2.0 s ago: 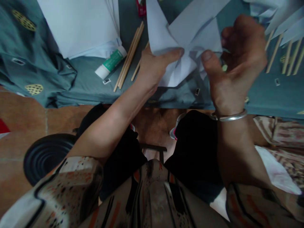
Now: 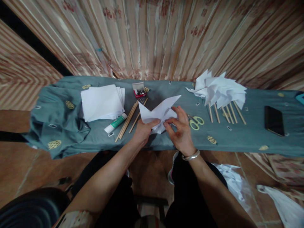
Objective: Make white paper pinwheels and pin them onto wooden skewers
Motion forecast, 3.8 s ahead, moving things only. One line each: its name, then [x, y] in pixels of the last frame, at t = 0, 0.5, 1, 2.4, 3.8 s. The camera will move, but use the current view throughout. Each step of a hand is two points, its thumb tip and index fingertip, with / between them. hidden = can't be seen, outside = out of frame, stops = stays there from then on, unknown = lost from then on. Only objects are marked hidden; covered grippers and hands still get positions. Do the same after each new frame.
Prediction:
white paper pinwheel: [162, 120] [161, 119] [156, 116] [90, 97] [91, 97]
left hand: [162, 120]/[159, 115] [162, 120]/[157, 116] [157, 116]/[153, 112] [91, 100]/[85, 97] [92, 101]/[85, 97]
right hand: [165, 123]/[164, 125] [164, 122]/[163, 125] [162, 124]/[161, 121] [143, 96]/[143, 96] [140, 92]/[140, 94]

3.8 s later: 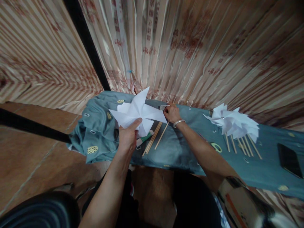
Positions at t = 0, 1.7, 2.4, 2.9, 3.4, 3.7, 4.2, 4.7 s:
white paper pinwheel: [141, 115] [148, 117] [150, 117] [149, 117] [150, 118] [150, 118] [149, 118] [154, 118]
left hand: [142, 119]/[135, 114] [151, 120]/[142, 114] [152, 120]/[144, 115] [152, 121]/[144, 115] [152, 120]/[145, 116] [152, 121]/[144, 115] [151, 121]/[143, 115] [156, 121]/[147, 115]
right hand: [165, 111]/[164, 113] [165, 113]/[164, 114] [166, 113]/[166, 114] [167, 112]/[166, 112] [165, 111]/[165, 112] [165, 111]/[165, 112] [167, 111]/[164, 112] [178, 118]/[178, 118]

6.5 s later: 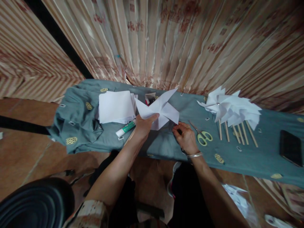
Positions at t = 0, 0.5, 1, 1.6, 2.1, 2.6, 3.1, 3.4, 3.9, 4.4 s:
white paper pinwheel: [159, 111] [162, 113] [169, 119] [170, 118] [171, 120] [170, 120] [170, 120] [170, 120] [166, 120] [166, 122]
small metal thumbtack: [174, 127] [186, 121] [170, 122] [171, 121] [172, 122] [172, 122] [171, 122] [171, 121] [167, 122] [167, 123]
left hand: [160, 114]/[156, 112] [161, 115]/[157, 114] [170, 120]/[165, 119] [170, 120]/[165, 119] [171, 121]/[165, 118] [171, 122]/[166, 120] [171, 122]/[166, 120] [171, 122]/[166, 119] [167, 121]/[162, 117] [168, 124]/[162, 119]
right hand: [173, 130]/[171, 130] [186, 123]/[186, 122] [172, 124]/[171, 124] [173, 124]/[172, 124] [173, 124]/[172, 124] [173, 124]/[172, 124] [173, 123]/[172, 124] [172, 123]/[172, 124] [169, 122]/[173, 117] [168, 124]/[183, 104]

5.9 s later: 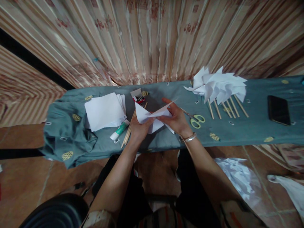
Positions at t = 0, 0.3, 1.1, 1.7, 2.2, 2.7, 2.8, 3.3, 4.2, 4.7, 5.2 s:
right hand: [156, 117]/[160, 100] [156, 117]/[160, 101] [154, 118]/[158, 103] [154, 117]/[158, 103] [154, 117]/[157, 104] [153, 117]/[156, 107] [153, 117]/[156, 107] [153, 117]/[155, 109] [152, 117]/[156, 109] [152, 117]/[155, 109] [152, 118]/[155, 111]

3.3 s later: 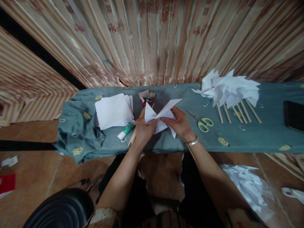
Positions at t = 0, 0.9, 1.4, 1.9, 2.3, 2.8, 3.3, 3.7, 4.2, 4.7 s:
white paper pinwheel: [159, 118] [159, 118] [159, 118] [159, 119] [162, 121] [168, 124] [168, 127] [175, 128] [180, 135] [183, 138]
wooden skewer: [153, 106] [153, 106] [153, 106] [153, 106] [153, 106] [152, 108] [155, 115] [162, 128] [164, 133] [167, 133]
left hand: [159, 119]/[157, 120] [158, 119]/[155, 115] [158, 119]/[156, 115] [159, 121]/[156, 117] [164, 124]/[161, 120] [154, 115]/[155, 110] [157, 114]/[158, 109] [169, 122]/[167, 118] [171, 130]/[172, 128] [171, 133]/[174, 131]
right hand: [161, 118]/[163, 110] [160, 118]/[163, 110] [159, 118]/[163, 110] [160, 119]/[163, 113] [164, 120]/[166, 113] [170, 123]/[172, 116] [170, 126]/[171, 118] [179, 125]/[182, 114] [184, 134]/[184, 121] [184, 137]/[187, 124]

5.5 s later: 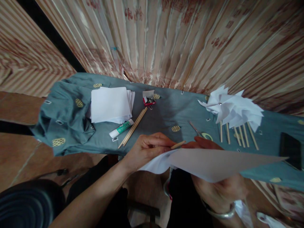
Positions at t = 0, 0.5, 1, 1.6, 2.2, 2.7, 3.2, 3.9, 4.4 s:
white paper pinwheel: [190, 161] [176, 145] [165, 139] [164, 141] [162, 140] stops
wooden skewer: [170, 149] [164, 145] [149, 159] [154, 172] [151, 170] stops
left hand: [174, 151]/[177, 148] [167, 147]/[172, 144] [166, 145]/[163, 145] [163, 160]/[162, 163] [160, 160]/[156, 171] [159, 160]/[156, 168] stops
right hand: [186, 160]/[198, 145] [177, 142]/[181, 129] [166, 137]/[169, 129] [165, 140]/[166, 134] [164, 139]/[165, 132] [175, 129]/[176, 120] [170, 129]/[168, 128] [161, 142]/[168, 136] [161, 141]/[169, 136]

